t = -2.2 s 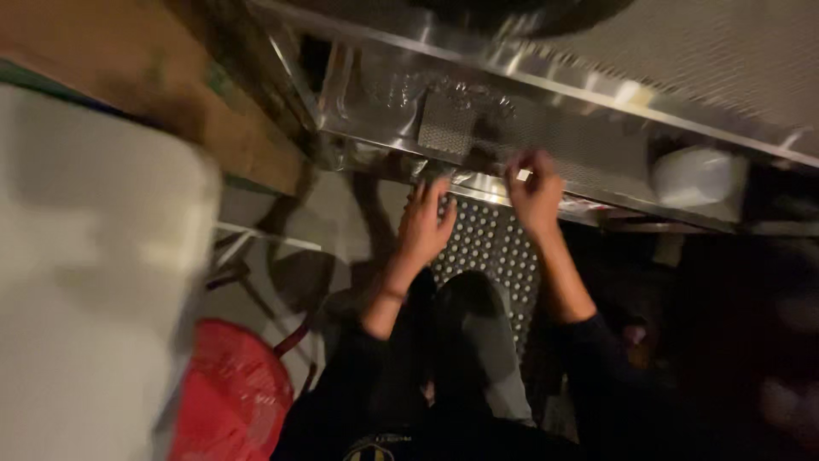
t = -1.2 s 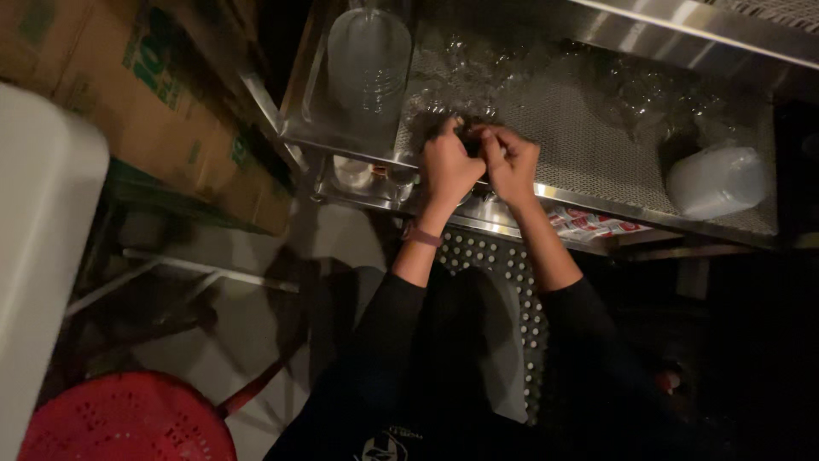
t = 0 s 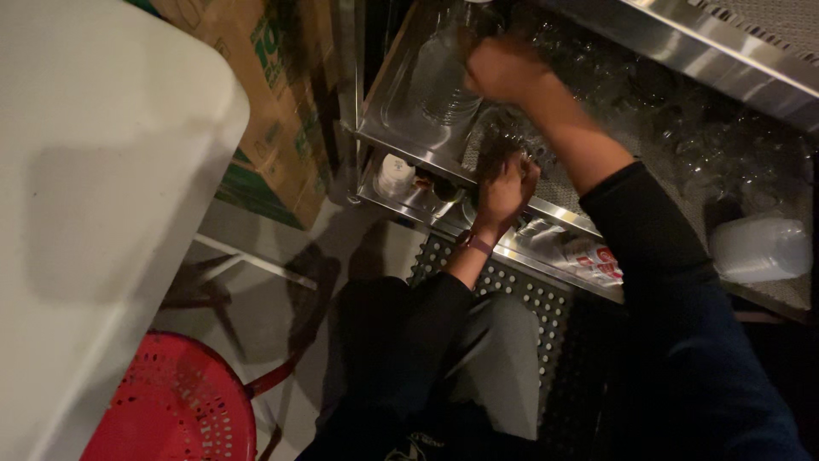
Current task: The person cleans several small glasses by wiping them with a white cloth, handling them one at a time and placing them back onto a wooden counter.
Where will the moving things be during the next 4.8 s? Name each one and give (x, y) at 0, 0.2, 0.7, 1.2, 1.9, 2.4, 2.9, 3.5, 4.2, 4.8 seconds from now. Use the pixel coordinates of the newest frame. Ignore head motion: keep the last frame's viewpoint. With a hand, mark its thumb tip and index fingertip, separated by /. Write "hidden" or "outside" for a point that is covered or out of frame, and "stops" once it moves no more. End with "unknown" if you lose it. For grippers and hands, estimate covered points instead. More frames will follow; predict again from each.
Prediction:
small glass cup with handle: (532, 151) (535, 155) (548, 152) (589, 200) hidden outside outside outside outside outside
small glass cup with handle: (499, 131) (501, 135) (497, 132) (548, 144) hidden outside outside outside outside outside
clear glass saucer: hidden hidden hidden (620, 336) hidden outside outside outside outside outside
clear glass saucer: hidden hidden hidden (618, 342) hidden outside outside outside outside outside
left hand: (535, 166)/(525, 160) (534, 168)/(521, 156) (522, 160)/(515, 158) (548, 193)/(543, 185) unknown
right hand: (472, 79)/(486, 70) (490, 65)/(484, 32) (543, 65)/(548, 65) (670, 336)/(616, 314) unknown

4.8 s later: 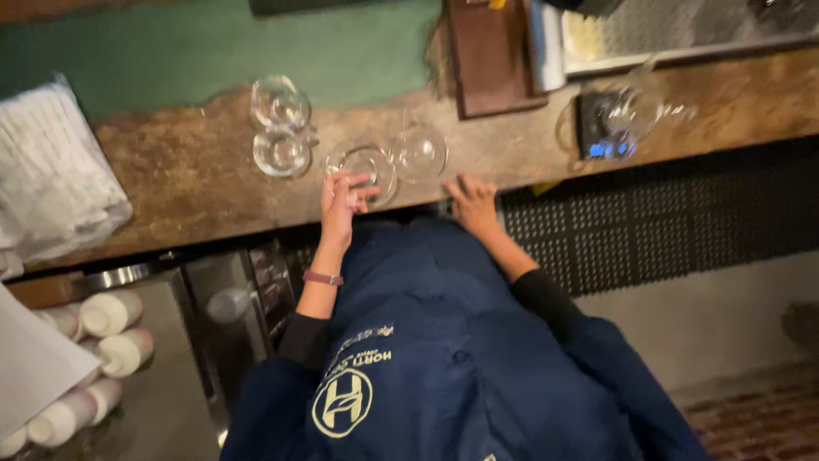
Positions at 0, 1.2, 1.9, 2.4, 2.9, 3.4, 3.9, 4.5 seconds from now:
clear glass saucer: (362, 177) (435, 246) outside outside outside outside outside outside
left hand: (340, 177)/(348, 172) (420, 249)/(424, 246) outside outside outside outside outside outside
right hand: (454, 198)/(444, 181) (539, 359)/(537, 358) (730, 383)/(723, 380) outside outside outside outside outside

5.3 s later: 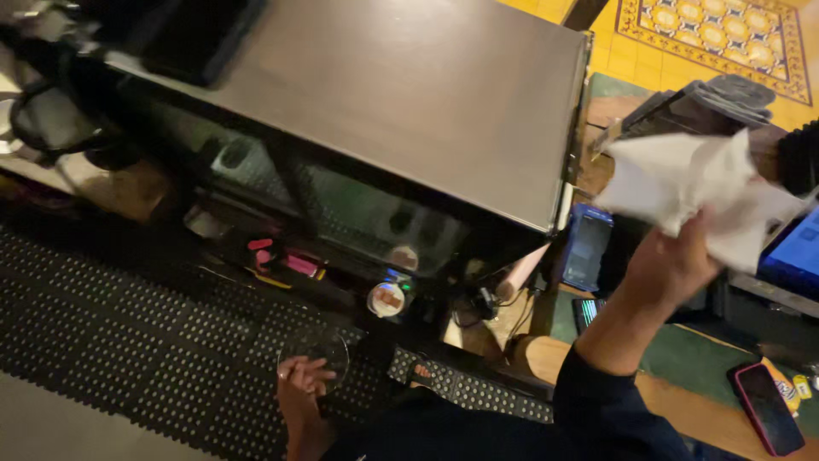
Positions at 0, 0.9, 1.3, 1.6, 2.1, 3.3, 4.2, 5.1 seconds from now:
clear glass saucer: (315, 357) outside outside outside outside outside outside outside
white paper wiping cloth: (697, 190) outside outside outside outside outside outside outside
left hand: (298, 363)/(303, 353) outside outside outside outside outside outside outside
right hand: (690, 200)/(708, 183) outside outside outside outside outside outside outside

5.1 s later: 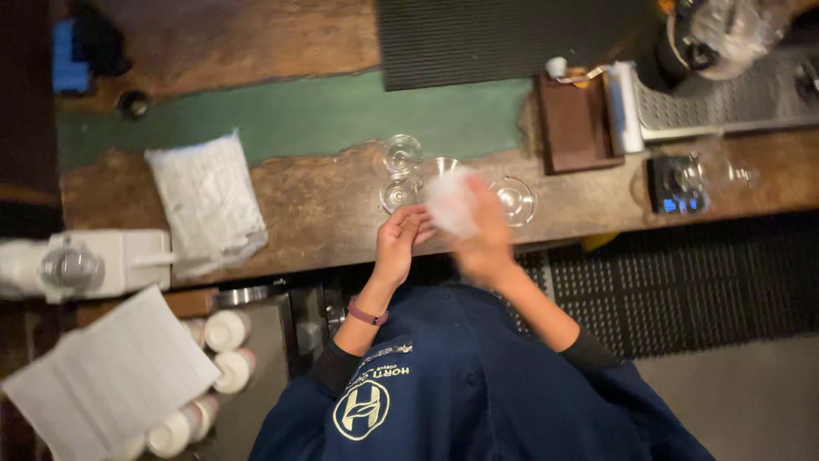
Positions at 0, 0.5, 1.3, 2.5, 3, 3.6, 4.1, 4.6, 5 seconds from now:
clear glass saucer: (439, 190) (481, 200) (473, 155) stops
clear glass saucer: (509, 201) (509, 201) (509, 201) (529, 180) (503, 195) (493, 191) (512, 179) (511, 189) (515, 189)
white paper wiping cloth: (450, 202) (471, 216) (503, 201) (511, 184) (496, 208) (496, 217) (584, 143) (510, 179) (515, 163)
left hand: (417, 217)/(428, 210) (459, 222)/(469, 215) (465, 182)/(471, 162) (482, 156)/(520, 125) (450, 168)/(497, 131) (439, 182)/(488, 157) (484, 194)/(498, 191) (490, 194)/(500, 189) (501, 195)/(511, 195)
right hand: (449, 231)/(469, 189) (451, 258)/(477, 203) (495, 237)/(506, 196) (507, 259)/(504, 183) (509, 277)/(483, 209) (524, 238)/(493, 217) (580, 163)/(581, 142) (519, 194)/(516, 153) (521, 179)/(513, 140)

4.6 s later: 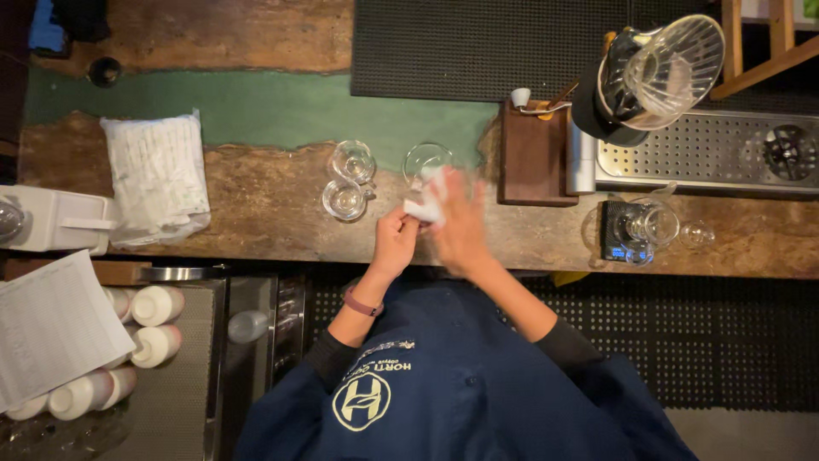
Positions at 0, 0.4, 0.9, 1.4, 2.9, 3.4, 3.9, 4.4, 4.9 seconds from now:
small glass cup with handle: (344, 199) (344, 199) (344, 199) (344, 199) (341, 183) (343, 201) (333, 196) (326, 196) (317, 179)
clear glass saucer: (438, 209) (439, 210) (450, 206) (425, 170) (406, 160) stops
white paper wiping cloth: (427, 199) (432, 183) (458, 196) (422, 188) (339, 196) (354, 188) (345, 193) (341, 198) (333, 188)
left hand: (418, 211)/(429, 208) (425, 213)/(438, 215) (408, 205)/(423, 207) (346, 230)/(297, 192) (359, 203)/(323, 164) (362, 200)/(330, 208) (350, 219)/(325, 190) (350, 235)/(305, 164) (254, 195)/(328, 124)
right hand: (434, 215)/(435, 174) (436, 200)/(434, 160) (470, 200)/(451, 199) (446, 204)/(428, 178) (344, 189)/(334, 171) (360, 195)/(349, 179) (381, 234)/(350, 213) (378, 234)/(348, 211) (356, 224)/(335, 210)

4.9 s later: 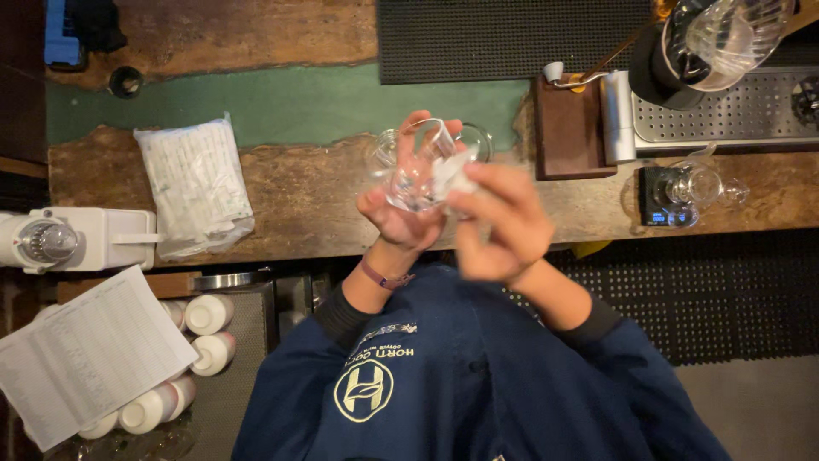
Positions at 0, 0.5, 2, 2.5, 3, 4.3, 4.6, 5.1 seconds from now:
small glass cup with handle: (421, 169) (412, 183) (420, 157) (418, 135) (417, 143) (417, 159) (408, 164) (427, 169)
white paper wiping cloth: (452, 175) (442, 154) (465, 170) (475, 132) (420, 151) (435, 179) (450, 133) (467, 155)
left hand: (371, 190)/(423, 114) (363, 191)/(427, 129) (353, 169)/(412, 128) (385, 150)/(406, 110) (390, 156)/(406, 118) (355, 179)/(426, 131) (348, 162)/(416, 133) (372, 146)/(413, 128)
right hand: (471, 210)/(462, 197) (452, 181)/(454, 167) (456, 175)/(450, 159) (469, 143)/(479, 107) (433, 175)/(428, 165) (430, 202)/(437, 199) (442, 159)/(452, 120) (452, 166)/(445, 156)

